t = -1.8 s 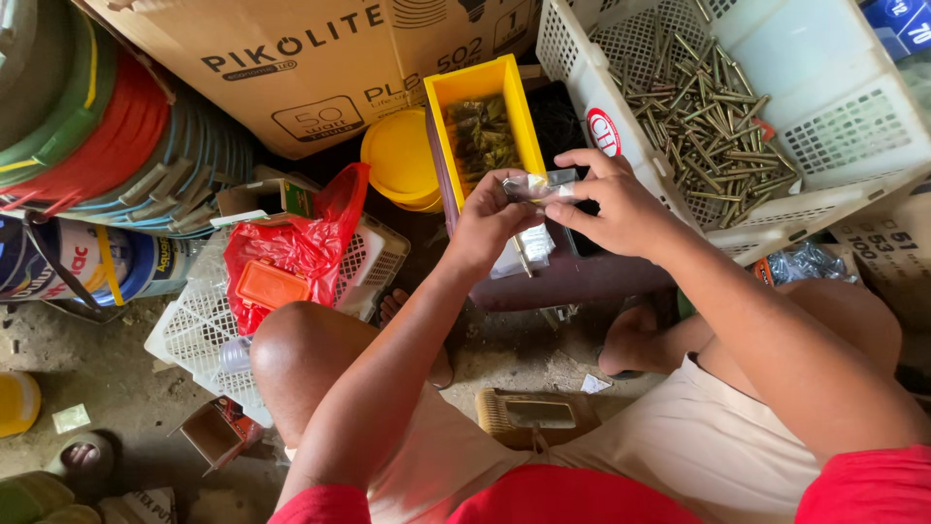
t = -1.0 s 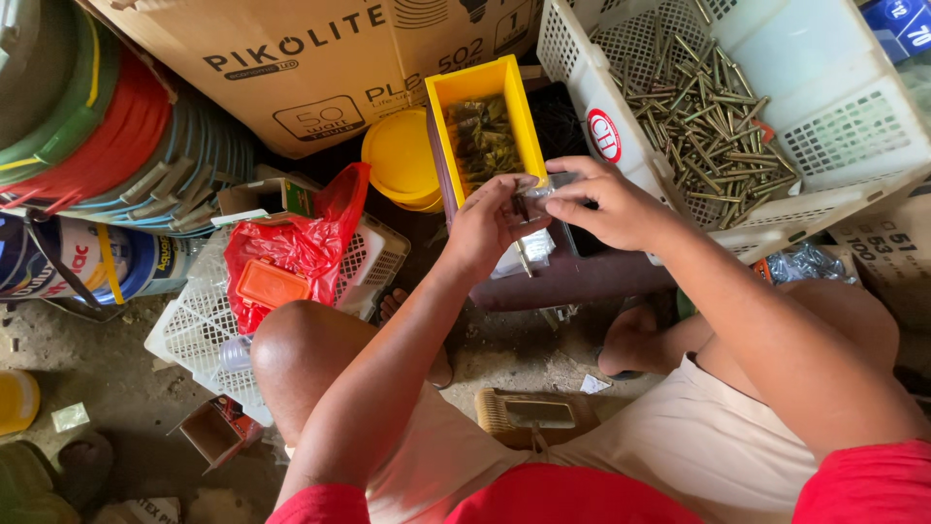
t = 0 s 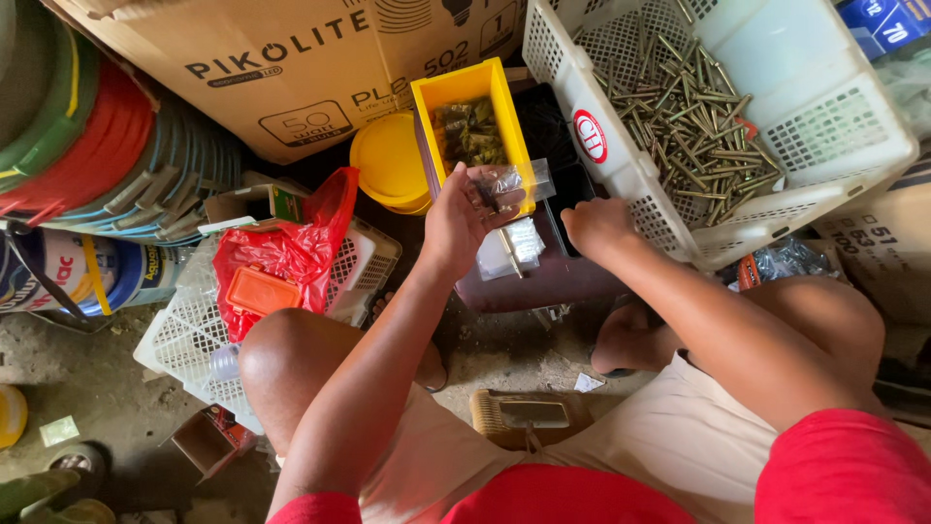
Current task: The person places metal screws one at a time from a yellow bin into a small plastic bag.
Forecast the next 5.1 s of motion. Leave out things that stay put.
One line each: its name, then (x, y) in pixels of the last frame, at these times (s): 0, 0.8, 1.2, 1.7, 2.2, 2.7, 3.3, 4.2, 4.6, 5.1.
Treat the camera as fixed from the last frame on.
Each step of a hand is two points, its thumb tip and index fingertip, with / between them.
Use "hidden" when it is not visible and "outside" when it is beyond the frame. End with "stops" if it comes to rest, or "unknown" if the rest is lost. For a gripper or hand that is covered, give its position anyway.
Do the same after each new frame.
left hand: (459, 165)/(498, 169) (456, 161)/(496, 167) (463, 164)/(502, 171) (473, 169)/(512, 176) (478, 169)/(517, 173) (483, 173)/(521, 170) (515, 206)/(521, 165) (523, 195)/(521, 187) (521, 193)/(516, 192) (528, 198)/(520, 195)
right hand: (579, 228)/(580, 228) (563, 198)/(561, 196) (573, 164)/(575, 153) (555, 173)/(550, 175) (548, 185)/(536, 197) (539, 193)/(529, 187) (532, 203)/(525, 195) (528, 198)/(528, 184) stops

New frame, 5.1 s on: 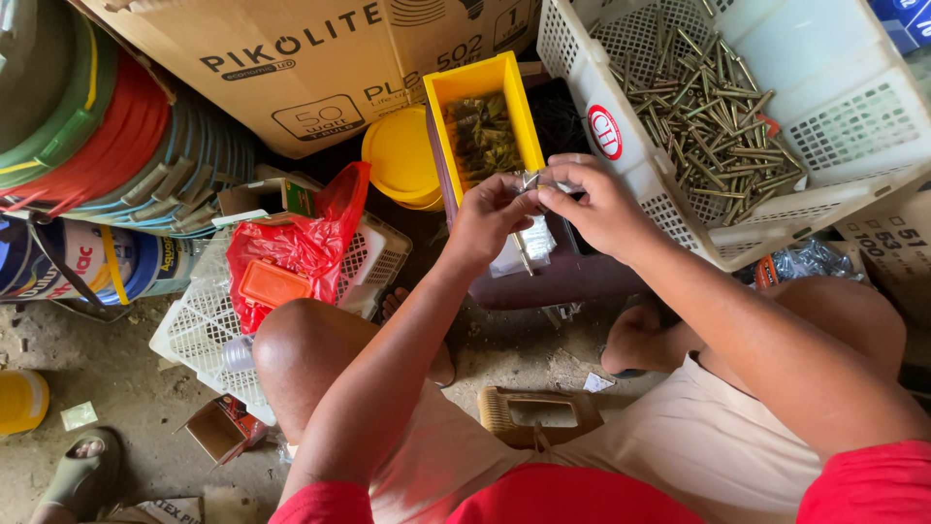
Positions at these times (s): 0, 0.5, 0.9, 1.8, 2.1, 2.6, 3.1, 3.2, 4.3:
small clear plastic bag: (532, 183) (535, 182) (541, 178) (550, 181) (549, 178) (531, 166) (534, 168) (532, 166) (548, 194)
left hand: (540, 194)/(532, 191) (539, 191)/(530, 188) (528, 190)/(531, 188) (523, 188)/(541, 174) (520, 194)/(534, 174) (483, 169)/(498, 170) (484, 166)/(501, 163) (482, 169)/(499, 166) (510, 177)/(533, 181)
right hand: (541, 193)/(540, 178) (554, 182)/(559, 179) (557, 183)/(557, 173) (562, 182)/(558, 179) (564, 188)/(560, 182) (588, 158)/(589, 155) (600, 212)/(606, 223) (603, 208)/(607, 218) (588, 189)/(588, 184)

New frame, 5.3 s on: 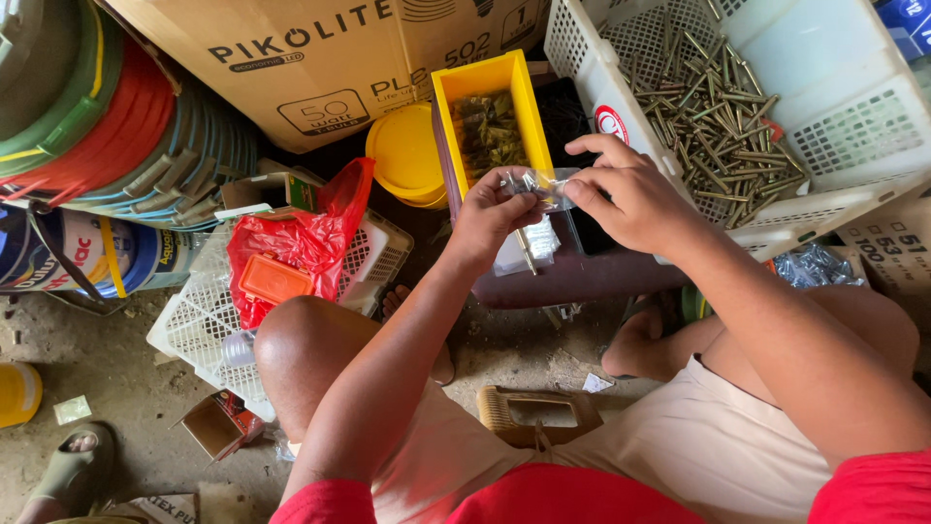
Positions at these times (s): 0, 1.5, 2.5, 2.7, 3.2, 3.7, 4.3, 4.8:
small clear plastic bag: (543, 186) (555, 181) (554, 181) (556, 181) (554, 183) (555, 179) (547, 174) (537, 168)
left hand: (532, 195)/(529, 174) (520, 181)/(541, 170) (547, 203)/(546, 169) (543, 198)/(545, 168) (539, 195)/(543, 175) (534, 192)/(539, 172) (502, 178)/(522, 166) (489, 170)/(512, 159)
right hand: (571, 185)/(567, 191) (569, 187)/(567, 193) (568, 180)/(560, 191) (563, 191)/(560, 191) (563, 193)/(557, 190) (567, 187)/(562, 184) (603, 137)/(583, 150) (584, 193)/(591, 196)

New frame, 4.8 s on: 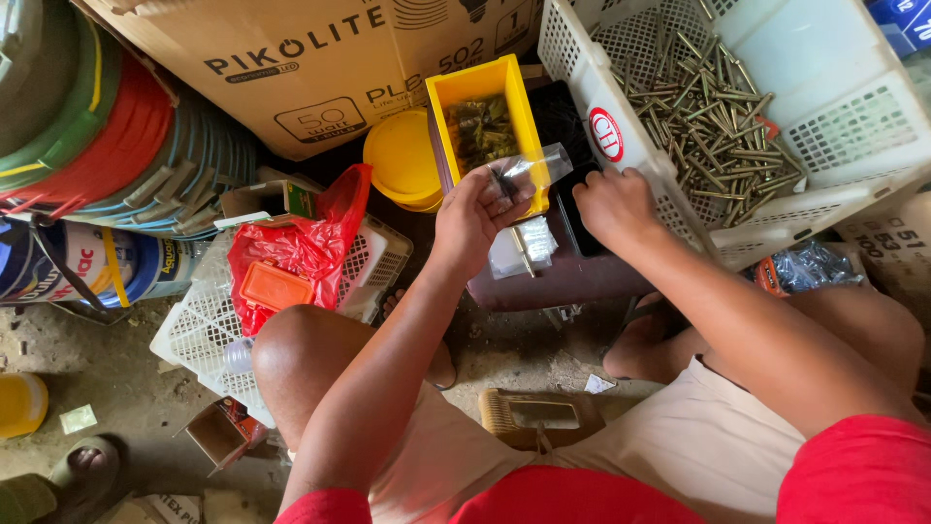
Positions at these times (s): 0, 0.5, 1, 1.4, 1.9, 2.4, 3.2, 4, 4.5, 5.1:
small clear plastic bag: (531, 172) (532, 172) (529, 173) (548, 188) (547, 184) (545, 184) (538, 189) (535, 187) (537, 192) (547, 183)
dark metal screw: hidden hidden (586, 186) (566, 176) (553, 180) hidden hidden hidden hidden hidden
left hand: (483, 175)/(507, 163) (483, 174)/(506, 161) (485, 173)/(500, 166) (508, 176)/(526, 172) (512, 178)/(530, 175) (510, 180)/(529, 174) (530, 200)/(525, 178) (534, 191)/(525, 181) (532, 188)/(531, 188) (534, 199)/(539, 169)
right hand: (580, 195)/(587, 198) (599, 198)/(602, 215) (600, 182)/(597, 176) (593, 174)/(591, 170) (575, 168)/(575, 174) (567, 180)/(557, 175) (562, 209)/(558, 199) (559, 205)/(549, 193) (552, 207)/(545, 199) (562, 202)/(553, 189)

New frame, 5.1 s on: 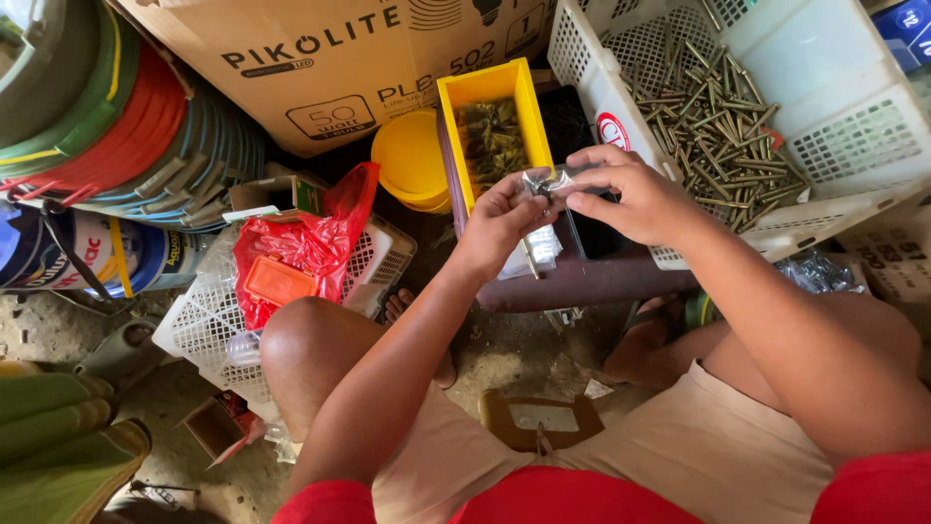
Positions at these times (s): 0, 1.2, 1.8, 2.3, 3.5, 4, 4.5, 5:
small clear plastic bag: (556, 183) (561, 186) (563, 188) (564, 195) (550, 207) stops
left hand: (543, 199)/(548, 170) (544, 199)/(542, 178) (544, 197)/(540, 183) (550, 207)/(541, 194) (544, 226)/(538, 205) stops
right hand: (571, 203)/(561, 190) (568, 206)/(557, 193) (570, 214)/(561, 192) (579, 221)/(567, 196) (574, 218)/(563, 214) (571, 226)/(562, 216) (568, 229)/(562, 214) (567, 226)/(557, 207)

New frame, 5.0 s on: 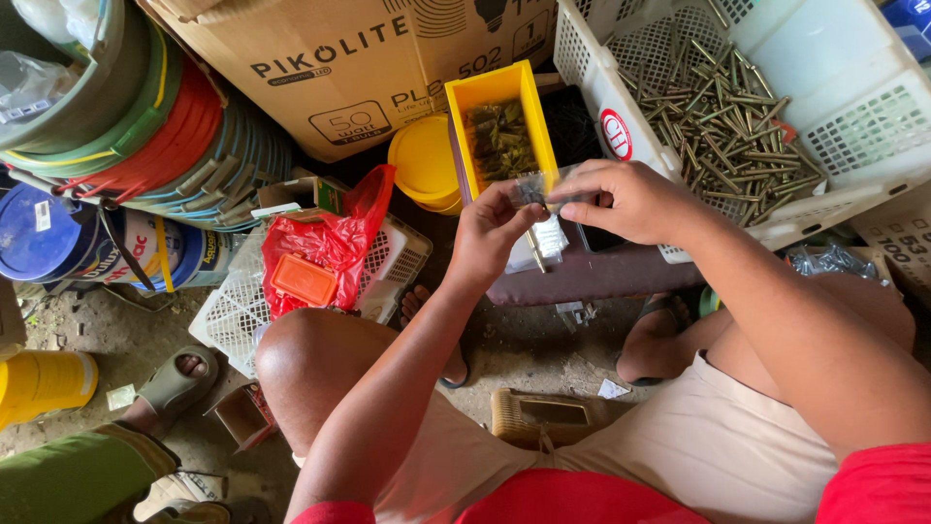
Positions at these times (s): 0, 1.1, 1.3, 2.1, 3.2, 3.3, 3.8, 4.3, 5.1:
left hand: (542, 209)/(535, 190) (538, 209)/(536, 186) (538, 210)/(536, 188) (541, 212)/(534, 193) (539, 212)/(531, 192) (540, 212)/(532, 191) (540, 204)/(531, 189) (537, 201)/(527, 178) (529, 199)/(516, 178)

